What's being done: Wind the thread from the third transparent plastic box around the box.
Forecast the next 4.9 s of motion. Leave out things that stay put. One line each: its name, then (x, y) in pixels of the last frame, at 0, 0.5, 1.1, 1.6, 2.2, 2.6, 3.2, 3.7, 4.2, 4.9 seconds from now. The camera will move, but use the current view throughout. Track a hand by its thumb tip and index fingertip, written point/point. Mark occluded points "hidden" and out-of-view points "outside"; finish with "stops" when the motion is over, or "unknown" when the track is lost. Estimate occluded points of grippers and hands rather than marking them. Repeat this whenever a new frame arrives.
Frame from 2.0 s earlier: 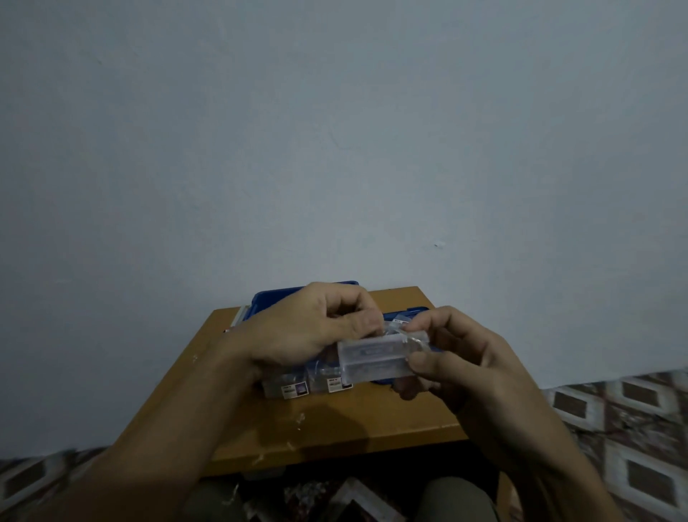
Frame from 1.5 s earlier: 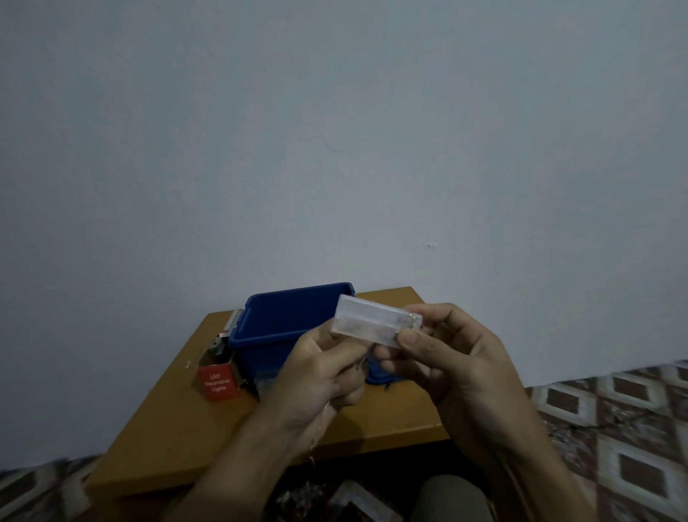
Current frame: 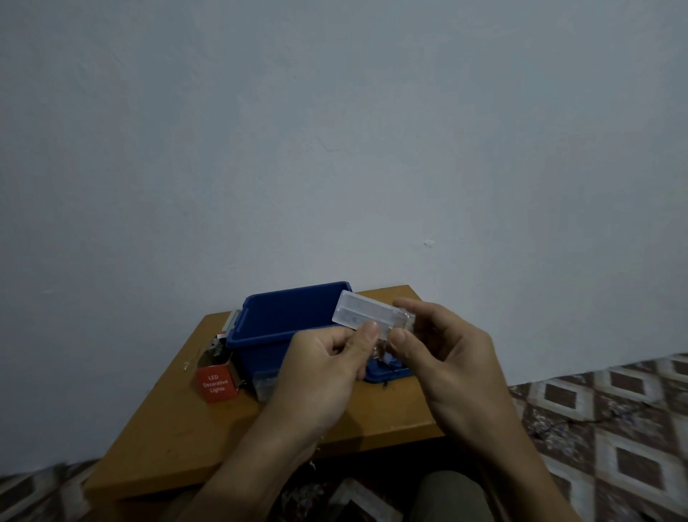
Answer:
clear plastic battery box with thin wire: (373, 316) (386, 310) (381, 332) (357, 356) (376, 315) (372, 309) (375, 317) (377, 317) (386, 315) (397, 314)
left hand: (372, 318)/(379, 358) (374, 353)/(392, 347) (384, 329)/(377, 351) (375, 282)/(370, 297) (375, 341)/(386, 324) (371, 326)/(387, 329) (379, 340)/(390, 335) (376, 336)/(391, 338) (378, 337)/(399, 347) (394, 352)/(396, 383)
right hand: (392, 331)/(394, 300) (403, 327)/(404, 304) (393, 339)/(390, 317) (378, 364)/(370, 341) (396, 338)/(393, 311) (390, 332)/(402, 289) (392, 335)/(387, 309) (387, 344)/(387, 307) (391, 338)/(396, 310) (403, 333)/(405, 305)

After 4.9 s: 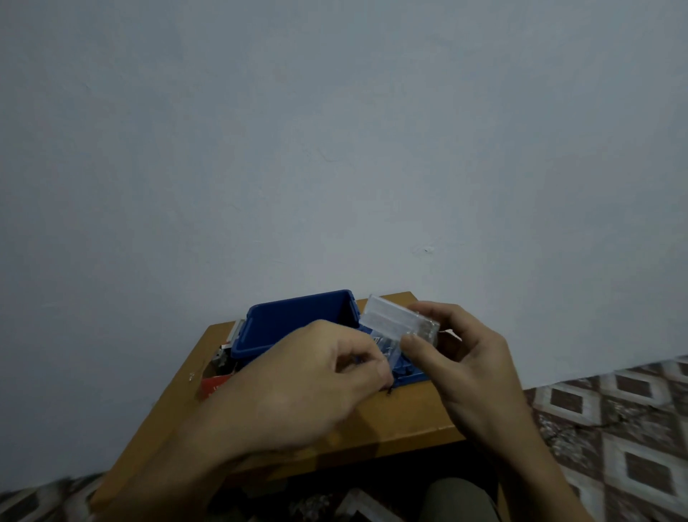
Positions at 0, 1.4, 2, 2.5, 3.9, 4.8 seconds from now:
clear plastic battery box with thin wire: (399, 322) (390, 316) (389, 323) (384, 322) (380, 321) (394, 316)
left hand: (397, 359)/(399, 389) (375, 328)/(381, 368) (386, 343)/(397, 351) (383, 341)/(392, 352) (382, 337)/(392, 346) (361, 345)/(364, 367)
right hand: (405, 340)/(407, 313) (395, 344)/(398, 299) (395, 354)/(396, 307) (405, 354)/(398, 319) (404, 344)/(399, 316) (408, 330)/(409, 314)

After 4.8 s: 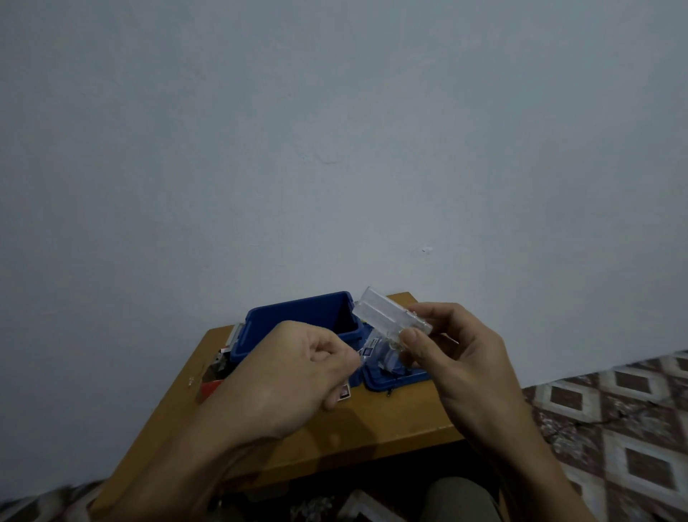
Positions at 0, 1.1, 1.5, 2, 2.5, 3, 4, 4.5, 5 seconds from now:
clear plastic battery box with thin wire: (391, 317) (386, 323) (381, 311) (384, 320) (382, 318) (382, 319) (382, 333) (363, 352) (383, 318)
left hand: (358, 347)/(362, 368) (381, 337)/(391, 335) (370, 319)/(369, 343) (380, 331)/(382, 343) (377, 325)/(382, 347) (378, 329)/(380, 350) (376, 329)/(360, 346) (376, 290)/(365, 304) (365, 328)/(367, 323)
right hand: (405, 331)/(406, 315) (406, 333)/(400, 318) (397, 333)/(396, 297) (397, 343)/(392, 310) (395, 338)/(395, 301) (395, 339)/(391, 308) (391, 342)/(388, 315) (381, 358)/(367, 341) (401, 334)/(393, 313)

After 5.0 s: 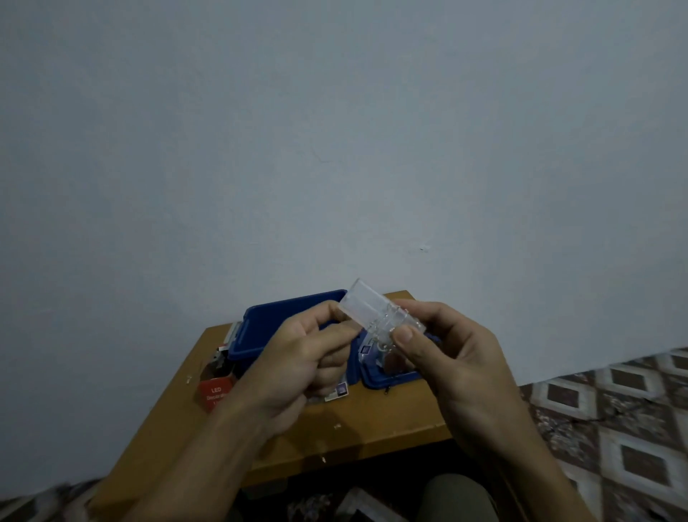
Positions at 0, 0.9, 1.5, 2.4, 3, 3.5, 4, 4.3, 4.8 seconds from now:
clear plastic battery box with thin wire: (381, 315) (381, 317) (389, 312) (387, 324) (355, 356) (372, 332) (375, 304) (374, 312) (381, 320)
left hand: (362, 325)/(364, 320) (365, 318)/(373, 337) (362, 319)/(378, 335) (363, 308)/(361, 321) (356, 279)/(348, 288) (356, 316)/(344, 314) (353, 305)/(361, 317) (356, 304)/(367, 324) (369, 312)/(367, 338)
right hand: (398, 331)/(390, 310) (392, 336)/(388, 299) (402, 330)/(400, 299) (393, 333)/(391, 311) (370, 362)/(362, 343) (394, 349)/(376, 326) (389, 327)/(391, 299) (382, 336)/(386, 279) (395, 339)/(385, 306)

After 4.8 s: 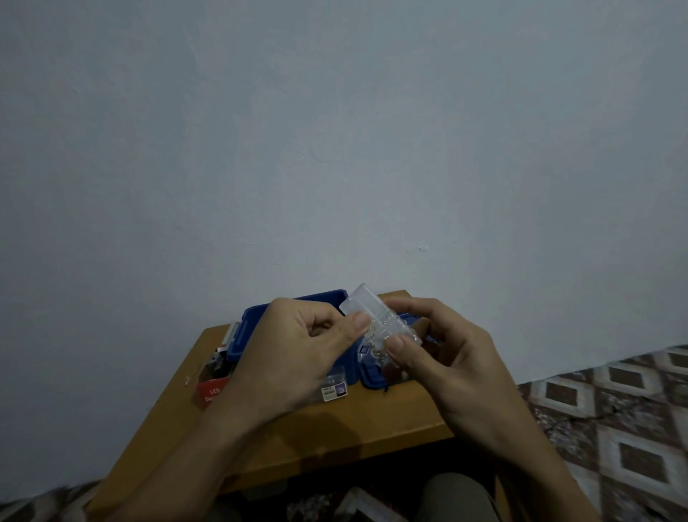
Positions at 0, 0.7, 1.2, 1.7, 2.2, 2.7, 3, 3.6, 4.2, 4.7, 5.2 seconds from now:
clear plastic battery box with thin wire: (380, 321) (387, 312) (389, 314) (386, 326) (376, 336) (396, 305) (382, 308) (377, 319) (379, 320) (376, 318) (363, 321)
left hand: (367, 312)/(366, 339) (346, 326)/(359, 335) (341, 324)/(356, 325) (370, 303)/(364, 319) (383, 293)/(378, 298) (375, 323)/(375, 313) (371, 300)/(372, 314) (363, 302)/(357, 335) (349, 320)/(350, 348) (344, 324)/(351, 329) (346, 313)/(348, 337)
right hand: (393, 339)/(384, 306) (396, 331)/(392, 297) (402, 329)/(396, 298) (390, 337)/(385, 307) (395, 354)/(391, 324) (408, 325)/(408, 296) (392, 331)/(386, 288) (389, 335)/(381, 297) (390, 336)/(383, 296) (378, 343)/(385, 319) (376, 356)/(370, 329)

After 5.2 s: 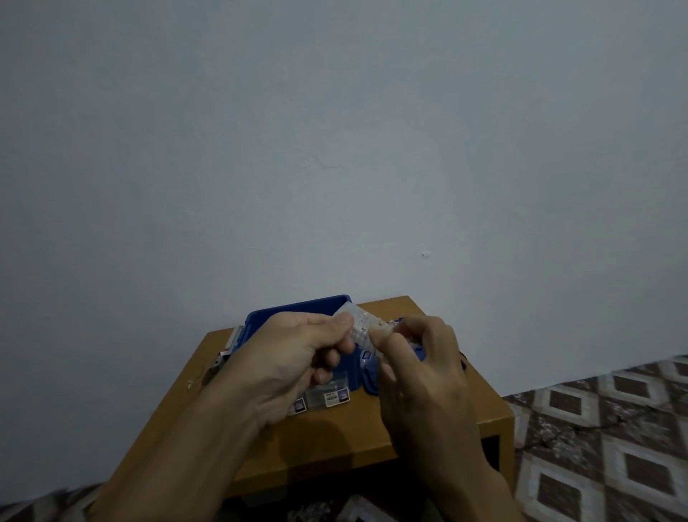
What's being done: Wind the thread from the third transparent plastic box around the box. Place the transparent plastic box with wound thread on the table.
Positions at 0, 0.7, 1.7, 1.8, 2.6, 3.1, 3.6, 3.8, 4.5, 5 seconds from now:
clear plastic battery box with thin wire: (368, 327) (370, 360) (333, 409) (334, 413) (405, 354) (397, 355) (390, 353) (399, 345) (362, 371) (328, 389)
small clear zip bag with label: (374, 356) (374, 356) (374, 356) (374, 356) (374, 356) (374, 356) (374, 354) (381, 342) (329, 371) (312, 398)
left hand: (351, 319)/(353, 343) (352, 349)/(362, 340) (319, 386)/(322, 401) (318, 392)/(323, 409) (383, 301)/(387, 309) (379, 333)/(372, 335) (377, 340)/(374, 338) (384, 325)/(382, 323) (319, 377)/(317, 360) (298, 409)/(301, 378)
right hand: (380, 362)/(375, 335) (371, 357)/(367, 347) (327, 394)/(316, 395) (329, 397)/(318, 401) (404, 344)/(401, 348) (395, 346)/(395, 350) (389, 342)/(390, 344) (397, 332)/(395, 336) (354, 359)/(354, 370) (321, 376)/(323, 387)

